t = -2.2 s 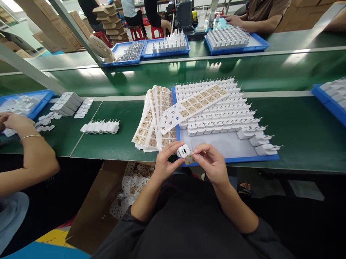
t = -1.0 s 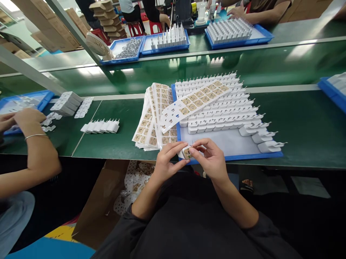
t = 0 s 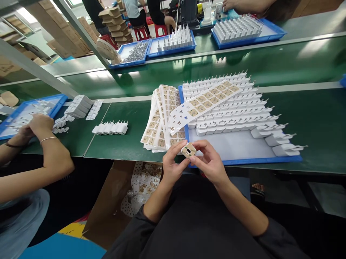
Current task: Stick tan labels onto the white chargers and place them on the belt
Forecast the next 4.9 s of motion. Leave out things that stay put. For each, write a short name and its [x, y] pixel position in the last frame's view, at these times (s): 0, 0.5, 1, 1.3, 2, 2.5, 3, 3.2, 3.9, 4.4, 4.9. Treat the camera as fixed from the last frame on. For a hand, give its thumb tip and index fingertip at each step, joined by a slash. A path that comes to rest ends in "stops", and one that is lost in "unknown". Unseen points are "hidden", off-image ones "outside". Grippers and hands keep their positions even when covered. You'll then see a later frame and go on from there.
white charger: [188, 150] [190, 154] [192, 154] [192, 155] [131, 130] stops
tan label: [189, 150] [190, 157] [193, 158] [192, 156] hidden hidden hidden hidden hidden hidden hidden
white charger: [201, 130] [201, 130] [201, 130] [201, 130] [201, 130] [201, 130] [201, 130] [201, 130] [201, 130] [203, 138] [206, 148]
tan label: hidden hidden hidden hidden hidden hidden hidden hidden [215, 115] [226, 134] [210, 163]
long white sheet of tan labels: [203, 104] [203, 104] [203, 104] [203, 104] [203, 104] [203, 104] [202, 107] [203, 110] [202, 111] [205, 108] [205, 108]
left hand: [191, 158]/[186, 144] [193, 159]/[189, 150] [194, 159]/[192, 152] [196, 160]/[191, 148] [133, 131]/[127, 128] [152, 118]/[148, 113] [188, 117]/[184, 113] [188, 120]/[184, 120] [187, 117]/[184, 114] [202, 136]/[207, 129] [202, 147]/[200, 140]
right hand: [191, 156]/[191, 147] [194, 152]/[194, 151] [197, 152]/[196, 151] [197, 152]/[194, 151] [151, 190]/[151, 185] [164, 188]/[157, 187] [204, 124]/[197, 124] [196, 121]/[190, 119] [212, 115]/[210, 116] [234, 134]/[231, 133] [218, 158]/[217, 158]

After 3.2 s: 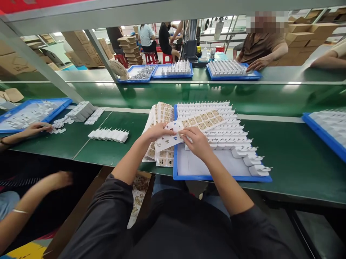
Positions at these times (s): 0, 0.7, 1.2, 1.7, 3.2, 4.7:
white charger: [188, 145] [188, 145] [188, 151] [188, 160] [186, 167] [186, 162]
tan label: hidden [197, 132] [207, 150] [189, 173] [189, 168] [187, 168]
left hand: [177, 135]/[174, 134] [177, 131]/[175, 129] [189, 150]/[193, 144] [184, 158]/[185, 153] [189, 175]/[191, 161] [187, 169]/[185, 167]
right hand: [183, 136]/[178, 134] [195, 132]/[194, 133] [212, 150]/[211, 149] [196, 169]/[196, 169] [195, 163]/[195, 164] [187, 164]/[189, 162]

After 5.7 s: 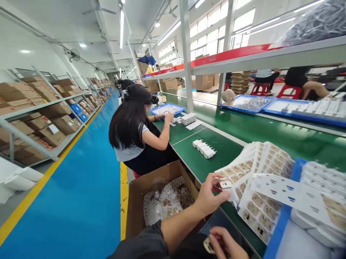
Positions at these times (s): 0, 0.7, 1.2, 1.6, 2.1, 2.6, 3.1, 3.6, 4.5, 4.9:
white charger: [227, 187] [232, 176] [213, 156] stops
long white sheet of tan labels: [319, 205] [319, 205] [319, 205] [341, 219] outside outside [336, 222] [338, 223] stops
left hand: [233, 197]/[225, 180] [227, 178]/[224, 168] [210, 159]/[210, 155] [290, 182]/[284, 173] [328, 209]/[313, 201] [339, 217]/[320, 214] [334, 215]/[339, 205] outside outside outside
right hand: [203, 235]/[201, 227] [196, 230]/[190, 226] [200, 237]/[194, 230] outside/[204, 246] outside/[336, 221] outside/[339, 221] outside outside outside outside

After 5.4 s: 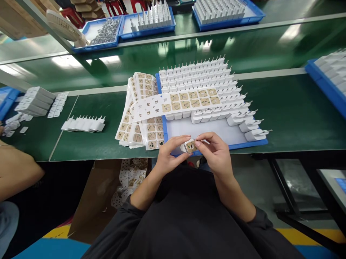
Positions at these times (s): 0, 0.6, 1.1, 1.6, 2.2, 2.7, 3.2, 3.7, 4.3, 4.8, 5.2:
white charger: [187, 146] [185, 145] [182, 143] [183, 144] [183, 144] [127, 134] [103, 123] [99, 123] [94, 124] stops
tan label: [190, 146] [187, 145] [182, 143] [184, 146] [184, 146] [150, 188] hidden hidden hidden hidden hidden
long white sheet of tan labels: [175, 103] [175, 103] [175, 103] [175, 103] [175, 103] [175, 103] [175, 103] [175, 103] [173, 102] [168, 103] [168, 98]
left hand: [191, 153]/[191, 138] [189, 151]/[190, 138] [185, 149]/[180, 138] [186, 149]/[182, 143] [188, 151]/[183, 142] [131, 135]/[120, 127] [107, 126]/[102, 123] [102, 113]/[98, 110] [161, 106]/[157, 100] [161, 107]/[160, 100] [159, 100]/[158, 93]
right hand: [196, 142]/[197, 141] [190, 141]/[192, 137] [184, 146]/[182, 135] [186, 142]/[184, 139] [188, 141]/[186, 140] [149, 180]/[145, 184] [142, 178]/[141, 175] [156, 177]/[150, 177] [169, 111]/[163, 110] [167, 106]/[163, 106] [185, 101]/[185, 102]

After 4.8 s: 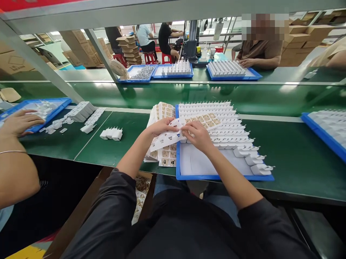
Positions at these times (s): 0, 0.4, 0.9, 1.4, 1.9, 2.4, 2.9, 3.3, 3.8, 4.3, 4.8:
white charger: [183, 140] [183, 140] [183, 138] [190, 161] [191, 164] [194, 167] stops
tan label: hidden [198, 128] [204, 157] [195, 172] [195, 176] [199, 166] [198, 166] [196, 166] [195, 166] [194, 165] [195, 169]
long white sheet of tan labels: [185, 129] [185, 125] [188, 118] stops
left hand: [180, 131]/[178, 126] [178, 126]/[177, 120] [182, 143]/[185, 139] [189, 164]/[186, 155] [195, 170]/[194, 158] [196, 173]/[195, 161] [196, 172]/[195, 160] [195, 171]/[194, 161] [194, 169]/[193, 161] [193, 171]/[187, 162] [194, 171]/[190, 168]
right hand: [184, 131]/[181, 131] [200, 130]/[200, 130] [209, 154]/[208, 153] [199, 167]/[199, 165] [199, 169]/[198, 168] [205, 162]/[206, 161] [204, 162]/[205, 161] [201, 163]/[204, 159] [198, 164]/[201, 158] [192, 171]/[194, 159] [196, 168]/[195, 162]

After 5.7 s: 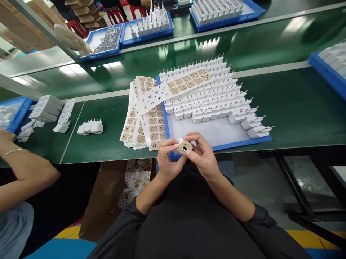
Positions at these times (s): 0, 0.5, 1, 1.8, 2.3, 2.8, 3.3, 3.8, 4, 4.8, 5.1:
white charger: [183, 147] [184, 149] [146, 136] [102, 125] stops
tan label: [185, 147] [186, 151] [162, 177] hidden hidden hidden hidden hidden hidden hidden hidden
long white sheet of tan labels: [171, 89] [171, 89] [171, 89] [171, 89] [173, 86] [175, 93] [188, 124] [197, 136] [201, 137] [201, 142] [200, 141]
left hand: [187, 152]/[177, 147] [187, 152]/[179, 150] [154, 138]/[140, 132] [107, 128]/[100, 125] [159, 85]/[154, 84] [172, 91]/[169, 91] [187, 119]/[183, 122] [197, 136]/[194, 138] [202, 134]/[201, 135] [202, 142]/[201, 136] [201, 140]/[200, 137]
right hand: [185, 151]/[184, 141] [189, 142]/[187, 144] [161, 172]/[161, 173] [151, 174]/[149, 174] [160, 185]/[154, 183] [186, 148]/[178, 149] [190, 117]/[184, 115] [209, 141]/[205, 140] [212, 138]/[211, 133] [216, 139]/[211, 139] [216, 133]/[212, 132]

